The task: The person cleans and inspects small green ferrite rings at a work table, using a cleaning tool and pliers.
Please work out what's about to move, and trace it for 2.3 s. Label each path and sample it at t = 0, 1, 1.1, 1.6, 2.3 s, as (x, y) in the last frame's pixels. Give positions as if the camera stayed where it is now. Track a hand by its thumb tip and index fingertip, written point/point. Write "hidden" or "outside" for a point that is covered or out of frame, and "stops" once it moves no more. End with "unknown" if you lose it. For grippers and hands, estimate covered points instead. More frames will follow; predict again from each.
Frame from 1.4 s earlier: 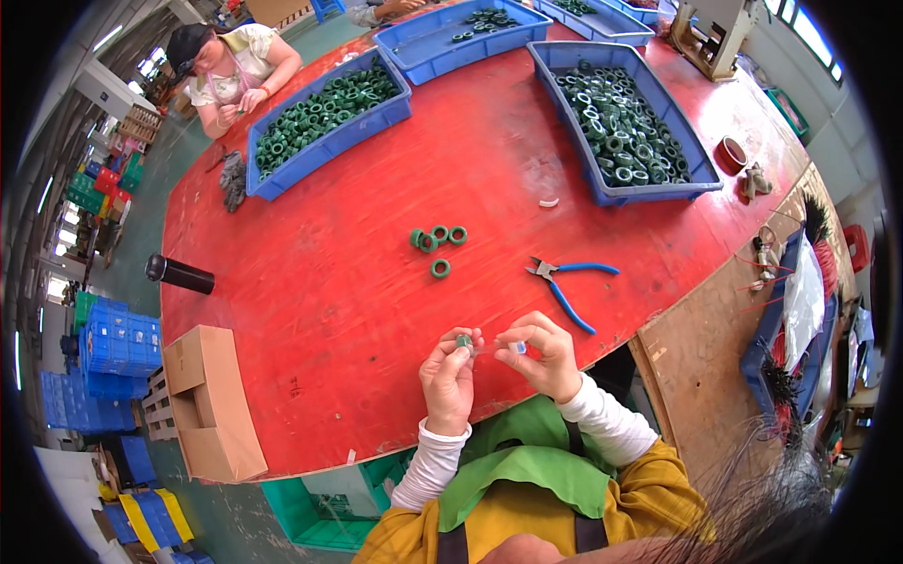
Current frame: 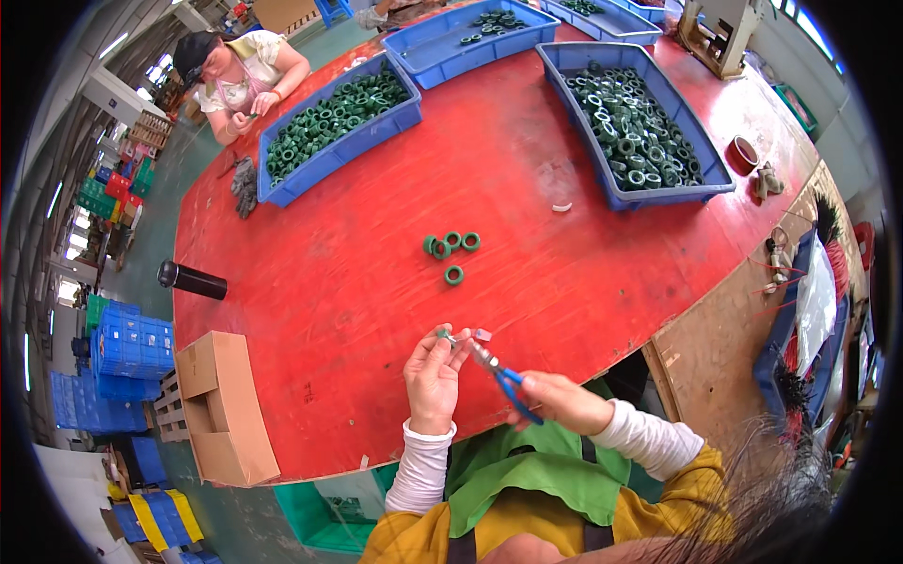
blue-handled cutting pliers: (504, 378) (520, 332) (550, 297) (569, 287) (569, 287)
small green ferrite ring: (443, 334) (448, 328) (449, 329) (464, 332) (473, 340)
small white tape strip: (483, 334) (492, 301) (532, 251) (564, 244) (564, 244)
left hand: (444, 342)/(449, 332) (441, 332)/(449, 325) (442, 333)/(450, 328) (465, 340)/(468, 331) (469, 339)/(477, 333)
right hand: (530, 376)/(513, 389) (533, 338)/(511, 348) (552, 314)/(556, 299) (524, 351)/(517, 324) (486, 367)/(482, 345)

